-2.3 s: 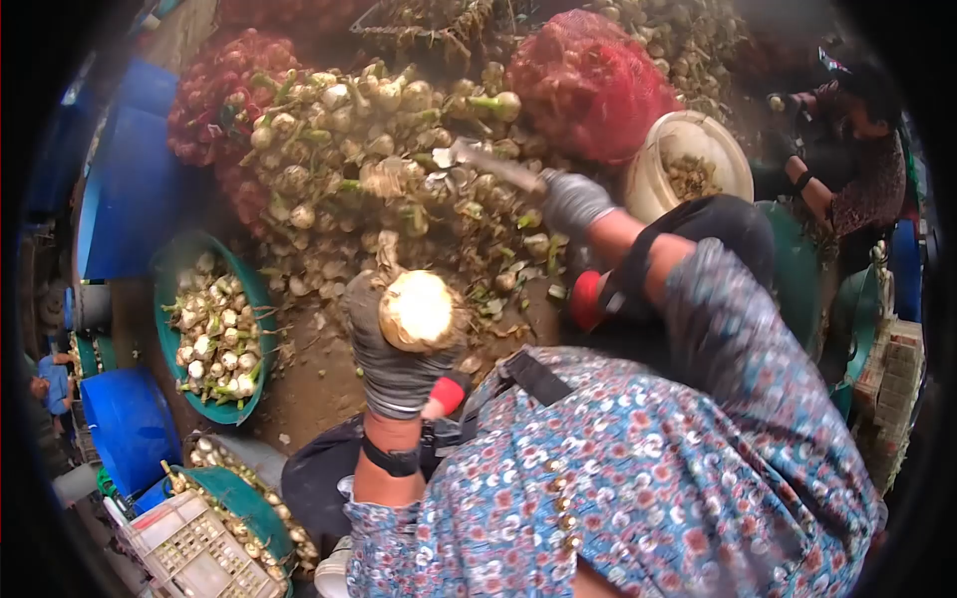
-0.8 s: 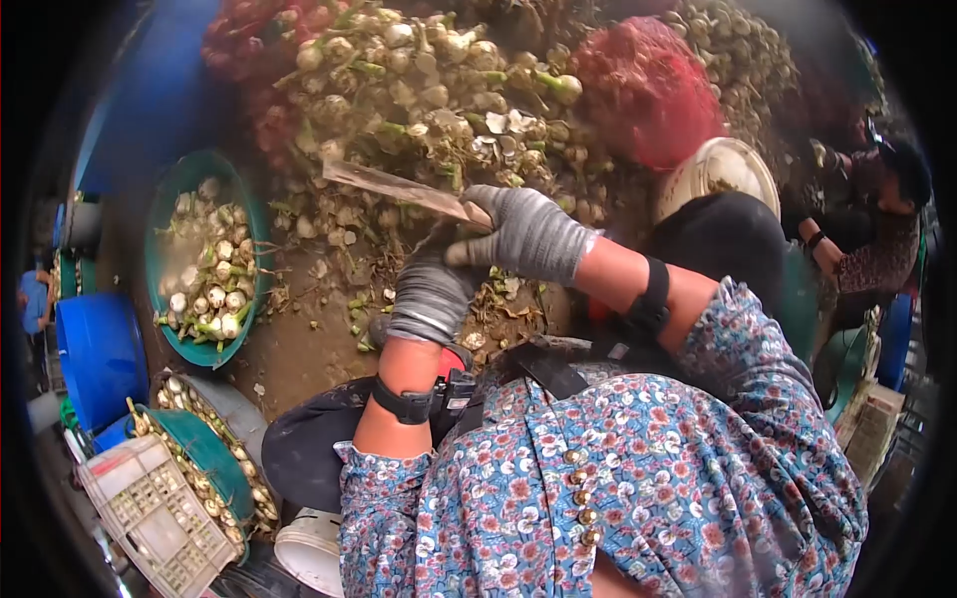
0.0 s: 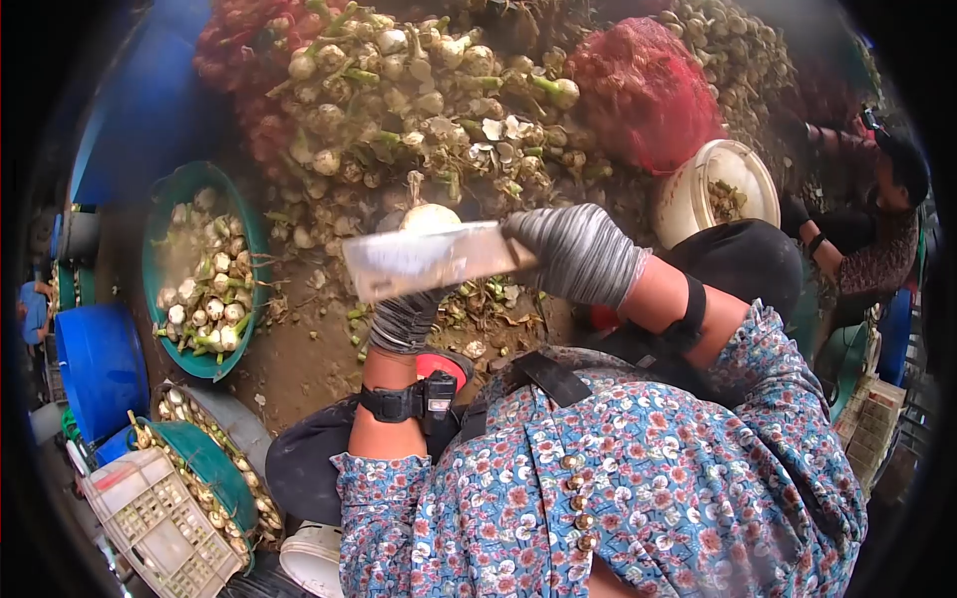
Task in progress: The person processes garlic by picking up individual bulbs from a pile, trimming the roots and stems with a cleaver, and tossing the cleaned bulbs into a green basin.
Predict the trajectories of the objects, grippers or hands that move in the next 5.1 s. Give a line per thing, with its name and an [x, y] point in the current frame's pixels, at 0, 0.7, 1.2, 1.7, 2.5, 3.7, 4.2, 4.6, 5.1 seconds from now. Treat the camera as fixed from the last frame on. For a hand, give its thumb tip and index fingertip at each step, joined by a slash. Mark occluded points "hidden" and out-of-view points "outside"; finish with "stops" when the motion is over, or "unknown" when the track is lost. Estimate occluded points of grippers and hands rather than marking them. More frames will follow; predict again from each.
steel cleaver: [434, 259] [467, 271] [519, 173] [564, 71] [542, 87] [432, 254] [444, 282] [456, 287] [430, 298]
garlic bulb: [431, 223] [452, 250] [388, 285] hidden hidden hidden hidden hidden hidden
garlic bulb: hidden hidden hidden hidden hidden [402, 227] [442, 243] [454, 251] [429, 244]
left hand: [453, 263]/[428, 228] [480, 287]/[467, 246] [415, 298]/[374, 260] [453, 134]/[438, 103] [383, 272]/[372, 263] [411, 269]/[414, 240] [458, 270]/[427, 231] [468, 290]/[451, 260] [438, 285]/[422, 242]
right hand: [517, 267]/[517, 242] [545, 260]/[533, 245] [575, 212]/[577, 200] [563, 145]/[571, 146] [546, 157]/[556, 155] [514, 253]/[514, 239] [532, 280]/[525, 261] [529, 263]/[516, 249] [520, 277]/[501, 261]

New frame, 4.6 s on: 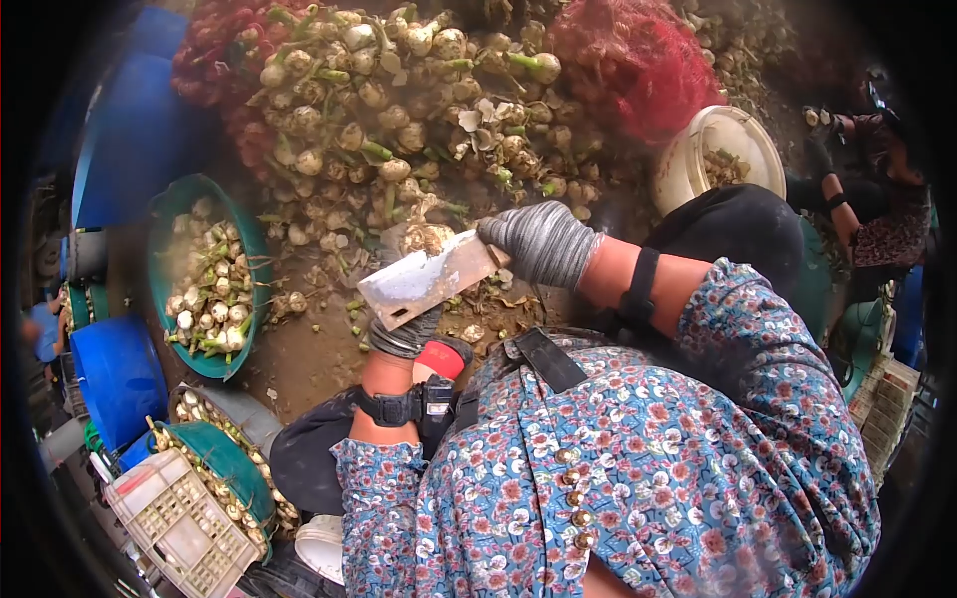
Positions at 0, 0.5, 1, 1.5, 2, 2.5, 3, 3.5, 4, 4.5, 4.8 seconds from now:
steel cleaver: [431, 278] [402, 292] [433, 262] [422, 161] [379, 260] [405, 195] [431, 210] [374, 244] [437, 257] [415, 207] [407, 213]
garlic bulb: [428, 242] [401, 237] [425, 237] [440, 240] hidden hidden hidden hidden hidden hidden hidden
garlic bulb: [295, 302] [295, 302] [295, 302] [295, 302] [295, 302] [295, 302] [312, 304] [370, 216] [413, 232] [350, 232] [349, 232]
left hand: [444, 279]/[425, 251] [412, 277]/[394, 236] [445, 270]/[427, 236] [472, 254]/[420, 207] [406, 268]/[400, 240] [231, 266]/[233, 273] [317, 309]/[300, 298] [359, 230]/[375, 205] [428, 262]/[412, 232] [376, 233]/[350, 206] [339, 233]/[364, 202]
right hand: [504, 249]/[490, 235] [490, 266]/[470, 250] [505, 241]/[492, 225] [433, 246]/[451, 248] [447, 278]/[445, 231] [445, 222]/[456, 205] [467, 233]/[474, 209] [459, 242]/[449, 227] [519, 242]/[504, 223] [480, 244]/[486, 212] [466, 256]/[463, 226]

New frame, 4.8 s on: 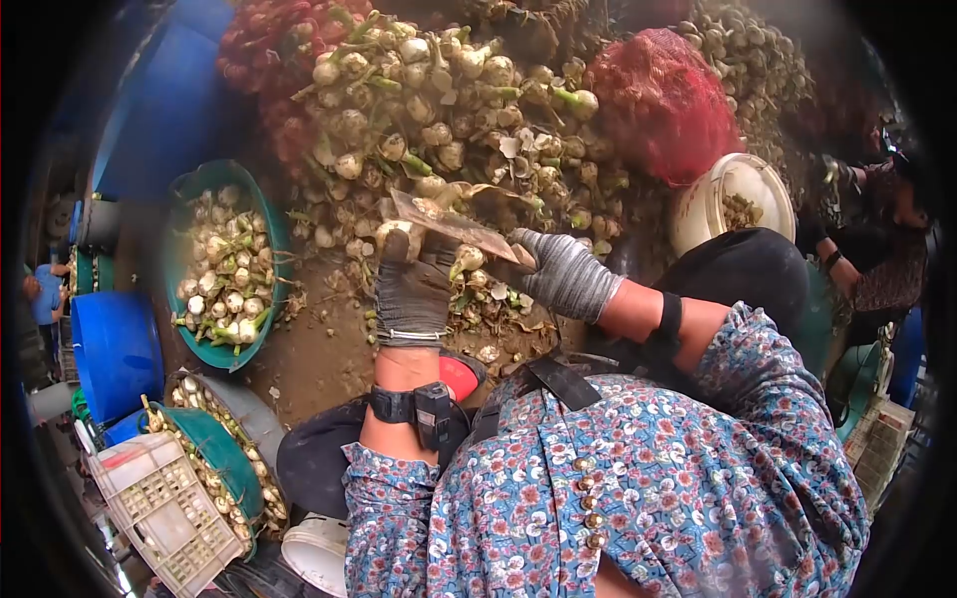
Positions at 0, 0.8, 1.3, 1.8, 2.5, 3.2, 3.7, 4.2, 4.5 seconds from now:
steel cleaver: [456, 227] [482, 217] [460, 254] [479, 277] [452, 288] [495, 194] [469, 209] [499, 188] [491, 200]
garlic bulb: [470, 257] [473, 254] [460, 231] [469, 246] [463, 241] [447, 234] [414, 232] hidden hidden
left hand: [391, 236]/[414, 210] [488, 264]/[457, 242] [468, 257]/[448, 218] [495, 276]/[481, 246] [479, 290]/[461, 251] [484, 250]/[439, 202] [404, 234]/[431, 210] [297, 237]/[290, 229] [455, 268]/[430, 269]
right hand: [508, 274]/[507, 246] [530, 258]/[535, 241] [533, 271]/[531, 256] [555, 276]/[540, 254] [541, 282]/[528, 265] [545, 241]/[546, 215] [503, 260]/[513, 242] [512, 241]/[529, 237] [511, 248]/[532, 241]

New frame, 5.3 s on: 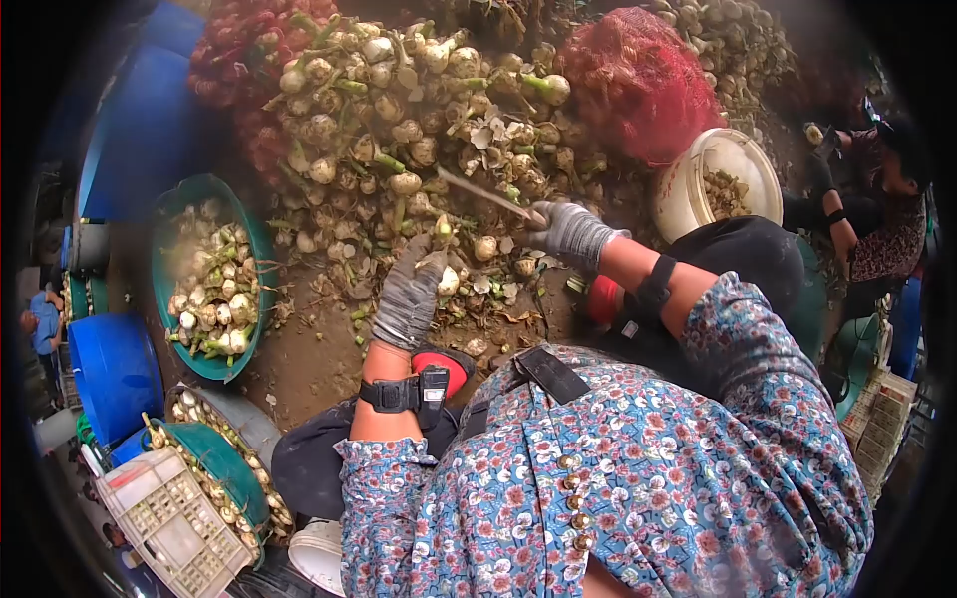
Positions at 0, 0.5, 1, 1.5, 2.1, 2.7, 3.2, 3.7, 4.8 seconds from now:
steel cleaver: [487, 196] [494, 154] [435, 277] [476, 209] [445, 195] [424, 250] [463, 257] [446, 238] [464, 198]
garlic bulb: [444, 280] [462, 234] [446, 235] [444, 252] hidden hidden hidden hidden hidden
garlic bulb: hidden hidden hidden hidden hidden [426, 234] [445, 240] [375, 235] hidden
left hand: [440, 255]/[435, 238] [490, 251]/[463, 206] [456, 277]/[443, 249] [478, 272]/[451, 237] [402, 260]/[403, 256] [431, 253]/[421, 233] [467, 273]/[444, 231] [395, 237]/[384, 218] [459, 270]/[451, 251]
right hand: [516, 239]/[534, 228] [484, 213]/[498, 238] [529, 270]/[510, 252] [536, 233]/[536, 221] [491, 231]/[502, 206] [496, 258]/[497, 243] [538, 256]/[528, 244] [512, 271]/[511, 240] [500, 241]/[514, 229]

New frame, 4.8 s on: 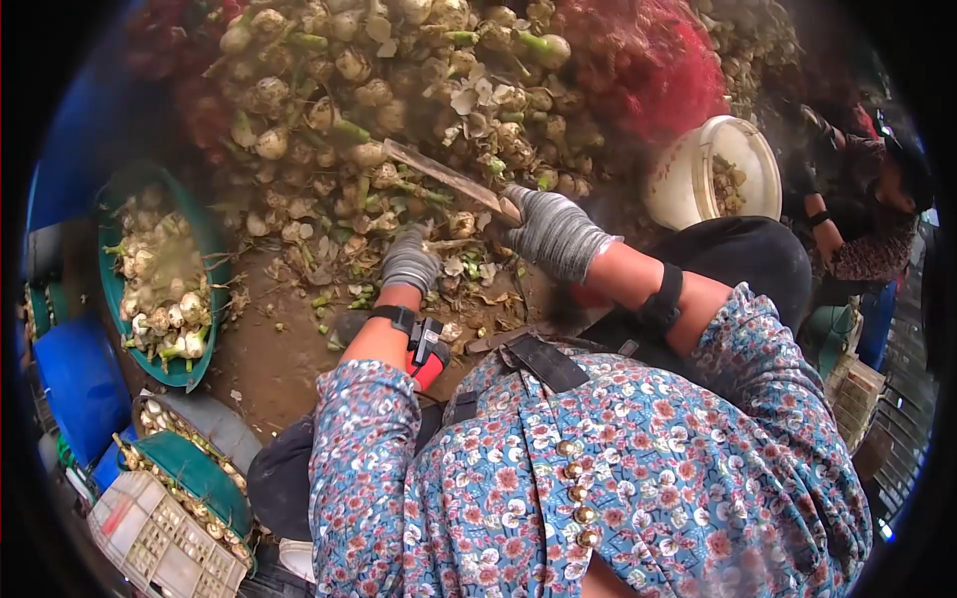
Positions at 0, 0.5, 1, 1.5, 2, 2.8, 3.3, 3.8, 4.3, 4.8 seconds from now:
steel cleaver: [449, 179] [467, 191] [499, 122] [421, 256] [413, 277] [469, 118] [429, 173] [408, 273] [496, 136] [406, 288]
garlic bulb: hidden [419, 253] [457, 245] [416, 214] [418, 226] hidden hidden hidden hidden hidden
garlic bulb: [368, 154] [368, 154] [368, 154] [368, 154] [368, 154] [368, 154] [390, 157] [409, 220] [433, 250] [417, 228]
left hand: [432, 252]/[422, 229] [413, 236]/[398, 208] [491, 270]/[457, 210] [449, 254]/[432, 214] [440, 270]/[423, 239] [319, 155]/[313, 156] [410, 179]/[387, 154] [433, 250]/[377, 198] [478, 271]/[424, 215] [440, 264]/[416, 223]
right hand: [493, 234]/[508, 217] [507, 243]/[517, 224] [489, 204]/[500, 233] [517, 266]/[515, 241] [518, 269]/[502, 252] [514, 182]/[527, 170] [503, 207]/[507, 183] [518, 264]/[502, 250] [553, 197]/[556, 172] [515, 278]/[495, 258]

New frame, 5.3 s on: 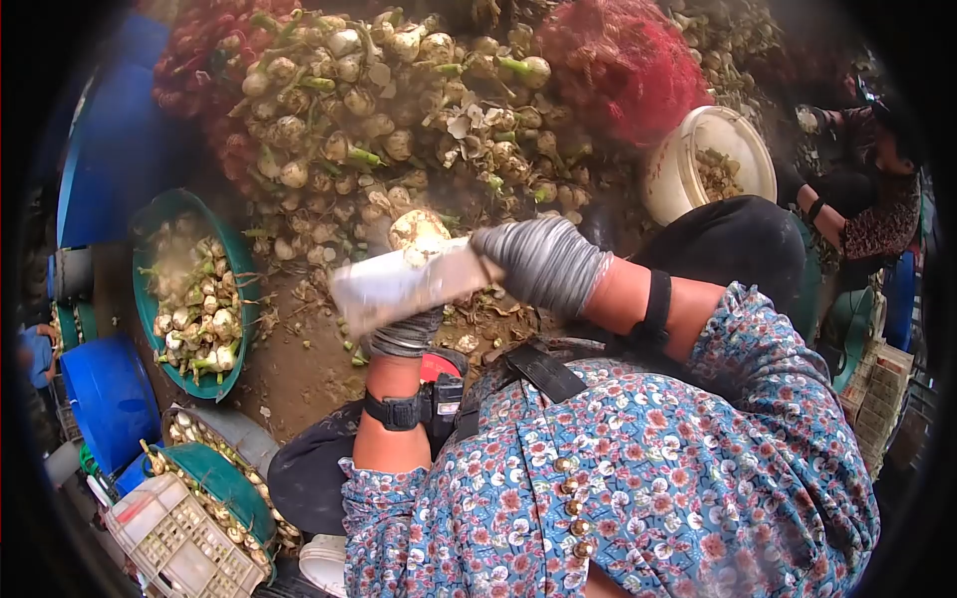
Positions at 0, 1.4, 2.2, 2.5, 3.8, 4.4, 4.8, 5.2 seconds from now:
steel cleaver: [411, 283] [444, 177] [411, 183] [397, 259] [390, 238] [444, 174] [440, 176] [412, 234]
garlic bulb: hidden hidden [410, 169] [387, 222] [335, 256] hidden hidden hidden
garlic bulb: hidden hidden hidden hidden hidden [369, 212] [380, 215] [395, 219]
left hand: [443, 275]/[408, 236] [138, 304]/[164, 238] [417, 219]/[412, 195] [411, 258]/[380, 212] [320, 256]/[343, 214] [317, 211]/[316, 213] [392, 204]/[358, 213] [405, 225]/[398, 213]
right hand: [505, 271]/[486, 252] [476, 228]/[492, 217] [485, 213]/[481, 186] [488, 249]/[475, 233] [457, 268]/[450, 238] [471, 227]/[491, 218] [472, 225]/[490, 210] [487, 246]/[484, 228]

